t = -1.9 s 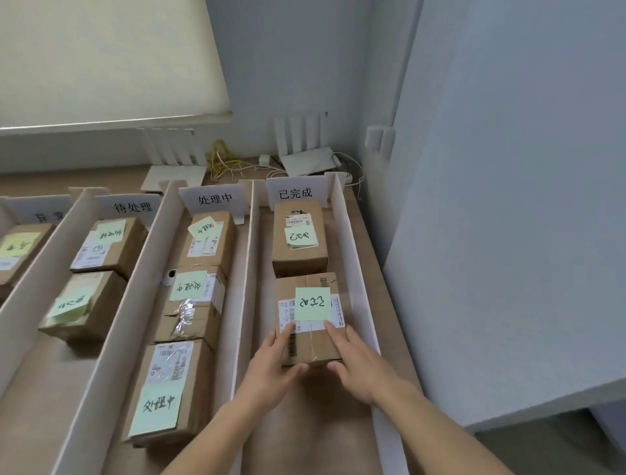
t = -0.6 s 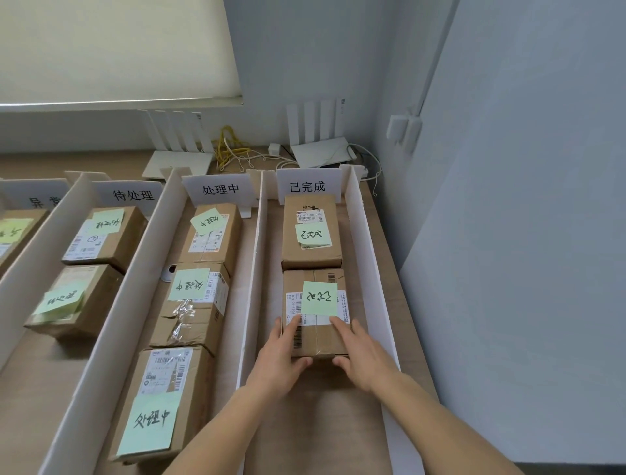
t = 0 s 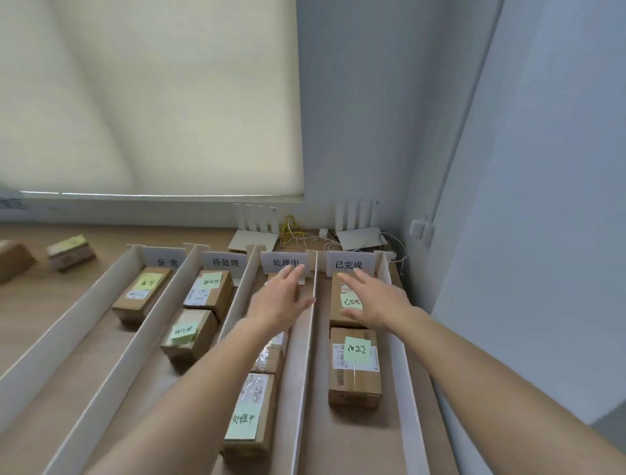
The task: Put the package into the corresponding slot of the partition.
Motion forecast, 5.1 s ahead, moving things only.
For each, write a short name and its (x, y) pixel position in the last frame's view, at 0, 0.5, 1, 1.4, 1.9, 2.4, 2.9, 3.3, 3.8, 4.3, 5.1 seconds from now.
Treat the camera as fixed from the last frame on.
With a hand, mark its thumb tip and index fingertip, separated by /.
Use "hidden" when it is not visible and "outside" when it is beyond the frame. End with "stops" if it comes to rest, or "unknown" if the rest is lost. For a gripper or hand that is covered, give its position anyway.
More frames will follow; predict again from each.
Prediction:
left hand: (313, 293)/(301, 258) outside unknown
right hand: (341, 307)/(339, 268) (22, 209)/(16, 129) unknown

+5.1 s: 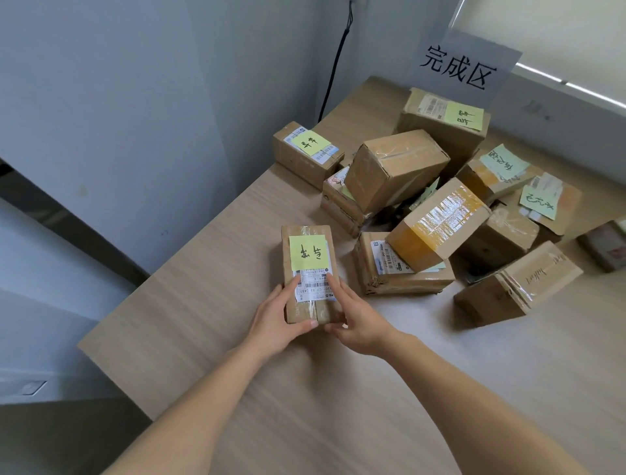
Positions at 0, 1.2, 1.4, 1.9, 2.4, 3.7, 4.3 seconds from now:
long taped cardboard box with yellow note: (310, 274) hidden hidden hidden hidden outside outside

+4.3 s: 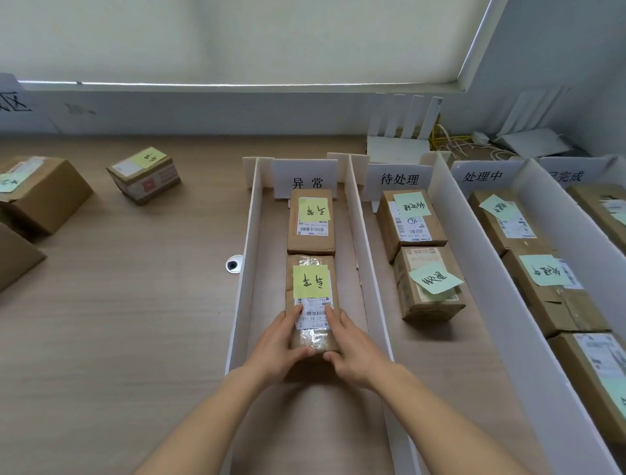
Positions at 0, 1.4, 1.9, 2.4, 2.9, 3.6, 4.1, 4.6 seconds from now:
long taped cardboard box with yellow note: (312, 303) (60, 471) stops

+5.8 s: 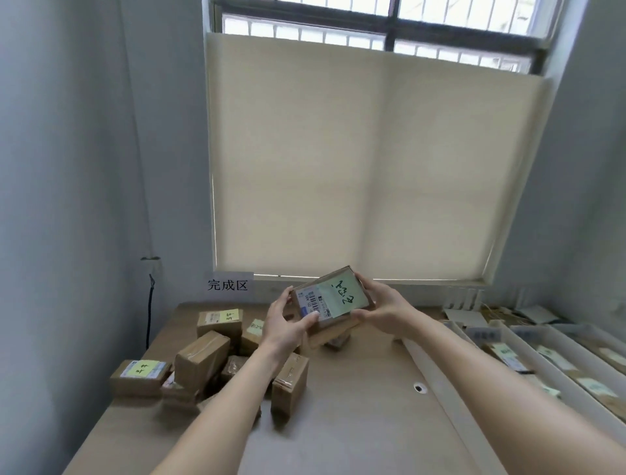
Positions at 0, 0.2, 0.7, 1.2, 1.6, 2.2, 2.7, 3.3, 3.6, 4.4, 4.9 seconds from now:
small box with yellow tape and green note: (331, 304) (380, 332) outside outside outside outside outside outside outside outside outside
left hand: (318, 312)/(292, 284) (369, 339)/(346, 306) outside/(608, 380) outside outside outside outside outside outside outside outside
right hand: (357, 315)/(350, 273) (413, 346)/(403, 300) outside outside outside outside outside outside outside outside outside

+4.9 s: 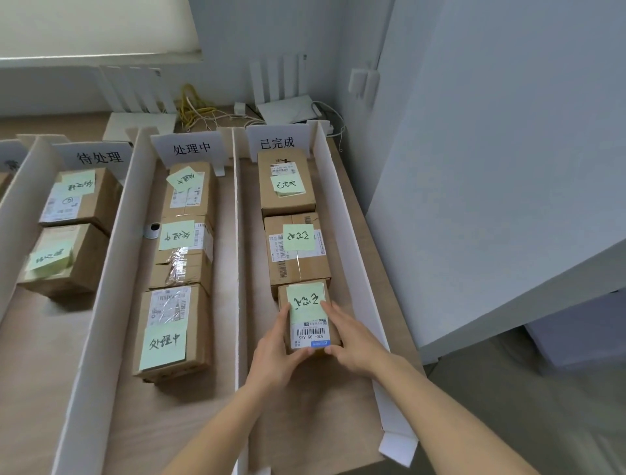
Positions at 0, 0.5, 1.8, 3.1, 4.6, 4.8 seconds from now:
left hand: (311, 350)/(286, 303) (306, 323)/(283, 282) unknown
right hand: (326, 349)/(322, 299) (327, 337)/(325, 284) unknown

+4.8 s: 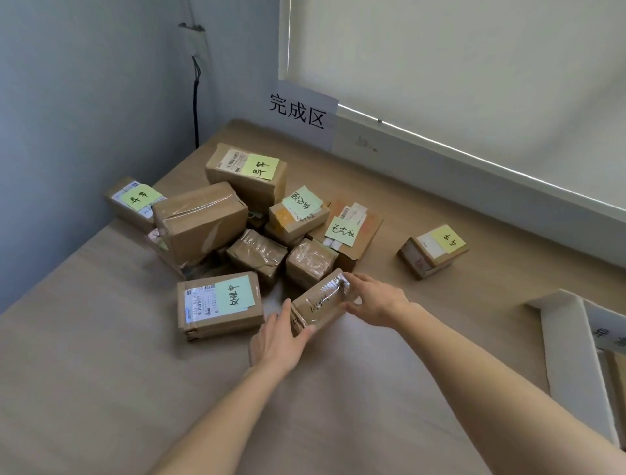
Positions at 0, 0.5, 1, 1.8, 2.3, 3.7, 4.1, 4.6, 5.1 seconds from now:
cardboard box with printed lettering and pale green note: (321, 302) (322, 308) (367, 297) outside hidden hidden hidden hidden hidden
left hand: (312, 321)/(286, 293) (317, 322)/(287, 289) (354, 301)/(339, 295) unknown
right hand: (342, 302)/(343, 269) (343, 307)/(342, 270) (388, 308)/(403, 285) unknown

